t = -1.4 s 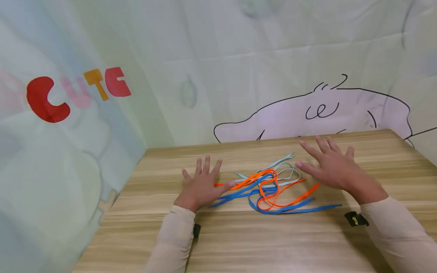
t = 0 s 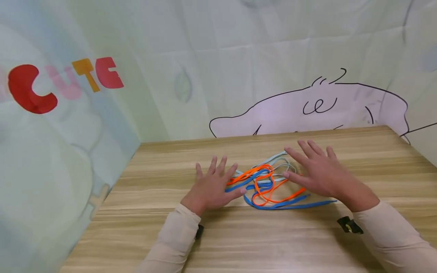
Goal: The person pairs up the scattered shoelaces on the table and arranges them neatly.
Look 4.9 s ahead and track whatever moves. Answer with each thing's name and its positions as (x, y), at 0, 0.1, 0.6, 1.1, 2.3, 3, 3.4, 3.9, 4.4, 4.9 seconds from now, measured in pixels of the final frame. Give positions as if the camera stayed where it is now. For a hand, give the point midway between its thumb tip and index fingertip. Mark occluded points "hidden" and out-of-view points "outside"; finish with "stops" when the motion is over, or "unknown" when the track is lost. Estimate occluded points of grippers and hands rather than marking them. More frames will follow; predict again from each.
light blue shoelace: (277, 168) (277, 168) (277, 168) (277, 168) (285, 178) (288, 177) (287, 169) (285, 169) (288, 172) (298, 158)
tangle of orange and blue shoelaces: (265, 187) (265, 187) (265, 187) (265, 187) (267, 189) (267, 189) (266, 189) (269, 191) (279, 198) (267, 194)
left hand: (232, 176) (234, 177) (242, 186) (243, 198) (243, 202) (241, 199) (246, 191) (261, 184) (271, 187) (266, 193)
right hand: (275, 161) (274, 162) (267, 170) (270, 176) (287, 189) (285, 180) (282, 172) (282, 175) (286, 175) (293, 162)

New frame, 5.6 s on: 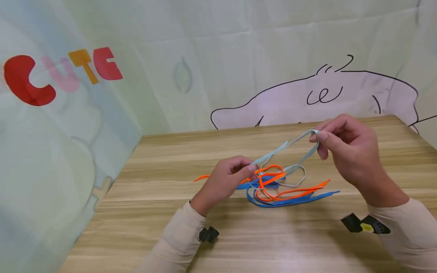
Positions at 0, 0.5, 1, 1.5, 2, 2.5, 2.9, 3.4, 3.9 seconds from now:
light blue shoelace: (309, 133) (303, 133) (302, 131) (301, 129) (300, 125) (292, 125) (289, 125) (287, 124) (281, 126)
left hand: (248, 169) (234, 159) (222, 153) (217, 153) (217, 141) (210, 139) (205, 138) (201, 138) (197, 135)
right hand: (310, 137) (317, 128) (319, 127) (324, 121) (325, 119) (316, 119) (319, 118) (325, 114) (325, 116)

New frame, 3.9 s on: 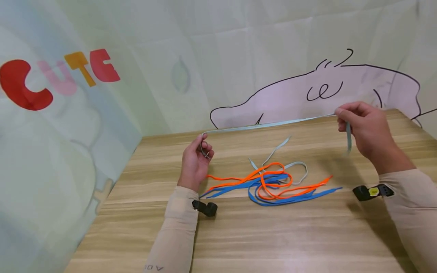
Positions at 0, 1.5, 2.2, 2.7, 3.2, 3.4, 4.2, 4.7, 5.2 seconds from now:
light blue shoelace: (281, 124) (274, 145) (272, 145) (271, 144) (270, 150) (272, 148) (271, 146) (271, 147) (271, 142)
left hand: (196, 135) (194, 140) (196, 140) (192, 141) (187, 141) stops
right hand: (325, 112) (327, 123) (322, 128) (327, 130) (333, 132) (337, 131) (341, 126) (342, 122) (339, 120)

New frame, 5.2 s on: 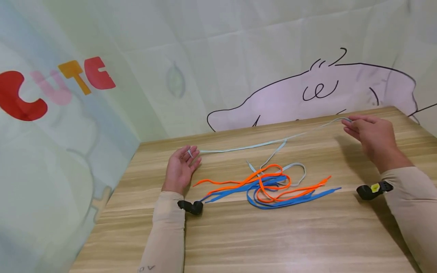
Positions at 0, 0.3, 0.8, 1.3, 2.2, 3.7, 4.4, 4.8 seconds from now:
light blue shoelace: (302, 166) (302, 166) (302, 166) (302, 166) (302, 166) (296, 166) (294, 163) (284, 151)
tangle of orange and blue shoelaces: (267, 187) (267, 187) (267, 187) (267, 187) (267, 187) (276, 198) (278, 201) (276, 202)
left hand: (181, 146) (179, 147) (181, 147) (192, 146) (249, 170) (258, 182) (260, 189) (262, 174)

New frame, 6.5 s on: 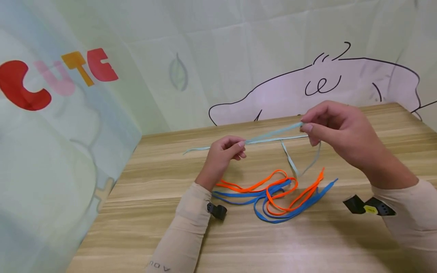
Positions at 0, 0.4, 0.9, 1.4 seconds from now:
light blue shoelace: (297, 126) (295, 124) (294, 121) (300, 115)
left hand: (236, 143) (223, 136) (217, 135) (214, 134)
right hand: (295, 128) (297, 126) (301, 122) (312, 113)

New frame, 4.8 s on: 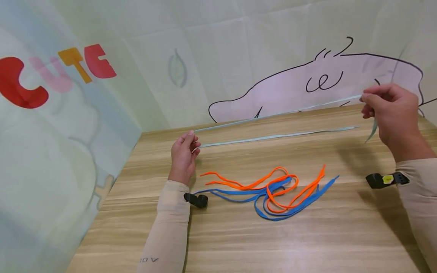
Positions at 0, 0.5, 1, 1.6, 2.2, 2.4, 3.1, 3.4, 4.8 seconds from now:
light blue shoelace: (290, 112) (286, 115) (284, 119) (279, 123) (276, 127) (275, 130) (273, 137) stops
left hand: (187, 133) (183, 133) (179, 135) (177, 136) (176, 137) (176, 137) (177, 138) stops
right hand: (351, 95) (354, 99) (354, 103) (354, 106) (352, 108) (348, 110) (340, 114) (341, 114) (337, 120)

